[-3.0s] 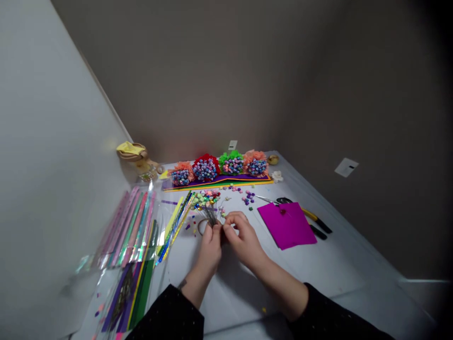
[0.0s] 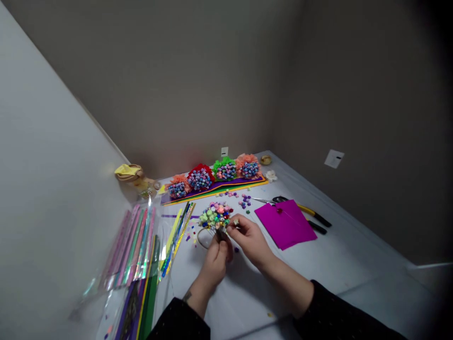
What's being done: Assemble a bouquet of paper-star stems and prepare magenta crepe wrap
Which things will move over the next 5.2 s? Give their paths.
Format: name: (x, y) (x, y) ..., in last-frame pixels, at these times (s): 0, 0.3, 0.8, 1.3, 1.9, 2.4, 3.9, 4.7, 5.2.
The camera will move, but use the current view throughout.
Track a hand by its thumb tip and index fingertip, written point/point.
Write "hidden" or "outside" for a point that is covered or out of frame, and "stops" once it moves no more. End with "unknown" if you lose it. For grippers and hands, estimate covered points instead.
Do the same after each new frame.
bouquet of paper-star stems: (217, 222) (219, 220) (220, 223) (214, 224) (189, 211) (185, 210) (207, 225) (198, 214) (188, 216)
thin roll of tape: (207, 238) (207, 238) (207, 238) (207, 238) (207, 238) (207, 238) hidden (220, 227) (212, 229)
small gold paper star: hidden hidden hidden hidden (259, 255) (242, 225) stops
left hand: (225, 240)/(228, 247) (225, 240)/(228, 247) (226, 244)/(232, 244) (223, 241)/(225, 247) (200, 229)/(199, 237) (195, 225)/(195, 235) (215, 240)/(220, 248) (209, 228)/(216, 229) (202, 225)/(202, 228)
right hand: (227, 227)/(230, 232) (228, 228)/(231, 233) (226, 231)/(233, 238) (232, 230)/(237, 230) (269, 259)/(262, 256) (249, 236)/(247, 230) (223, 226)/(224, 226) (229, 239)/(220, 236) (233, 224)/(229, 224)

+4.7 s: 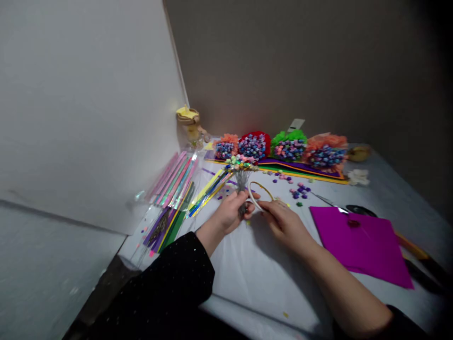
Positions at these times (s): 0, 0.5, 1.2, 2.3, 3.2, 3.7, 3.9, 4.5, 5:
bouquet of paper-star stems: (241, 174) (230, 171) (239, 168) (241, 171) (235, 167) (235, 167) (235, 168) (248, 176) (264, 172)
thin roll of tape: (260, 197) (258, 194) (266, 195) (291, 200) (287, 198) (286, 198) (283, 198) (290, 199) hidden
left hand: (248, 191)/(255, 198) (241, 185)/(239, 189) (250, 192)/(246, 197) (251, 197)/(245, 203) (247, 194)/(240, 198) (245, 193)/(239, 197) (244, 193)/(240, 198) (252, 198)/(254, 200) (264, 200)/(256, 208)
right hand: (265, 214)/(255, 207) (278, 202)/(272, 200) (259, 211)/(255, 211) (289, 190)/(282, 191) (290, 189)/(289, 188) (292, 189)/(286, 189) (296, 184)/(284, 194) (310, 188)/(306, 190) (353, 224)/(352, 225)

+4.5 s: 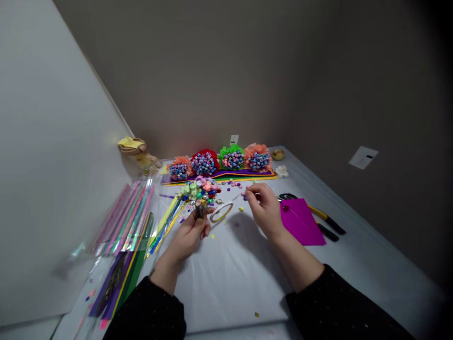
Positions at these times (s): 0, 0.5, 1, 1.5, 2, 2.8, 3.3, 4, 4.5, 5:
bouquet of paper-star stems: (200, 196) (209, 190) (237, 212) (239, 212) (241, 212) (240, 213) (242, 212) (245, 218) (256, 213) (252, 211)
thin roll of tape: (222, 212) (264, 268) (254, 295) (249, 286) (254, 277) (254, 269) (258, 270) (258, 268) (263, 279) (258, 269)
left hand: (205, 216)/(210, 216) (214, 216)/(210, 224) (237, 259)/(230, 258) (238, 262)/(230, 271) (231, 239)/(231, 255) (235, 238)/(236, 246) (240, 237)/(237, 253) (248, 240)/(244, 256) (248, 235)/(248, 250) unknown
right hand: (249, 194)/(247, 195) (268, 217)/(265, 219) (237, 233)/(235, 237) (229, 233)/(229, 237) (255, 241)/(256, 234) (237, 239)/(238, 239) (242, 242)/(242, 242) (241, 241)/(233, 234) (250, 236)/(239, 229) (250, 232)/(249, 232)

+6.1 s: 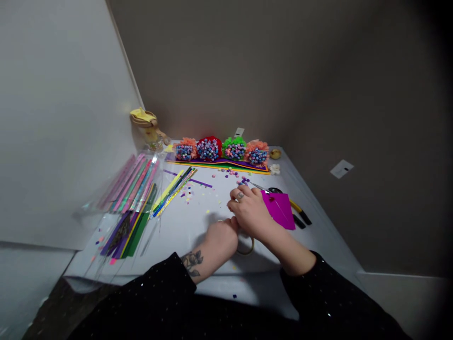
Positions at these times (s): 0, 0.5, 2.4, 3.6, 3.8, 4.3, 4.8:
bouquet of paper-star stems: hidden (244, 203) (242, 201) (240, 202) (240, 203) (243, 202) (236, 199)
thin roll of tape: (244, 243) (243, 242) (238, 238) (235, 234) (236, 234) stops
left hand: (231, 230)/(237, 230) (230, 222)/(231, 224) (230, 219)/(226, 227) (224, 217)/(228, 222) (226, 217)/(227, 225) (223, 221)/(227, 223) (223, 221)/(224, 223)
right hand: (231, 210)/(233, 210) (245, 211)/(236, 208) (236, 222)/(236, 225) (239, 226)/(230, 215) (242, 224)/(237, 215) (235, 215)/(229, 217) (235, 208)/(226, 204)

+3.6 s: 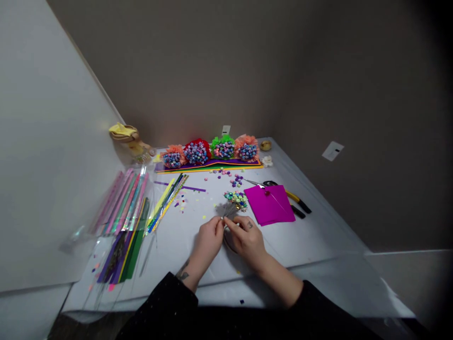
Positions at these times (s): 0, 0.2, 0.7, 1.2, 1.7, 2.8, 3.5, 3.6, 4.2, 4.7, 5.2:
bouquet of paper-star stems: (235, 203) (235, 204) (238, 202) (231, 200) (234, 204) hidden (238, 213) (238, 207) (225, 196) (223, 197) (220, 185)
thin roll of tape: (233, 239) (234, 239) (235, 241) (238, 240) (234, 241) (239, 240) (238, 240) (237, 242) (230, 235) (234, 239) (226, 217)
left hand: (221, 222)/(225, 226) (223, 222)/(225, 230) (220, 226)/(225, 227) (220, 226)/(222, 228) (220, 225)/(222, 227) (221, 227)/(222, 227) (221, 231)/(228, 223) (220, 228)/(225, 222) (214, 216)/(214, 213) (214, 217)/(213, 215) (214, 207)/(208, 214)
right hand: (236, 230)/(225, 220) (239, 226)/(232, 219) (230, 219)/(225, 221) (228, 211)/(219, 209) (232, 221)/(226, 220) (221, 216)/(217, 213) (195, 207)/(202, 198) (204, 202)/(207, 193) (226, 222)/(225, 217) (221, 220)/(220, 225) (216, 210)/(220, 215)

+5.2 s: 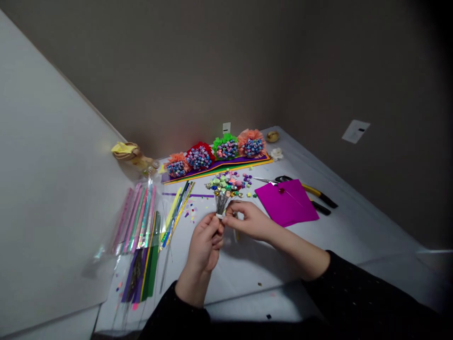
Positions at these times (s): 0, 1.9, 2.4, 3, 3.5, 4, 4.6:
thin roll of tape: (236, 225) (223, 218) (228, 220) (234, 220) (229, 218) (227, 225) (233, 223)
left hand: (221, 217)/(217, 223) (214, 210)/(215, 220) (214, 207)/(213, 219) (219, 210)/(222, 223) (219, 209)/(224, 215) (218, 210)/(218, 213) (222, 213)/(225, 223)
right hand: (225, 219)/(230, 224) (220, 209)/(221, 211) (222, 209)/(224, 213) (222, 211)/(224, 216) (224, 207)/(225, 211) (225, 207)/(224, 211) (221, 212)/(226, 212)

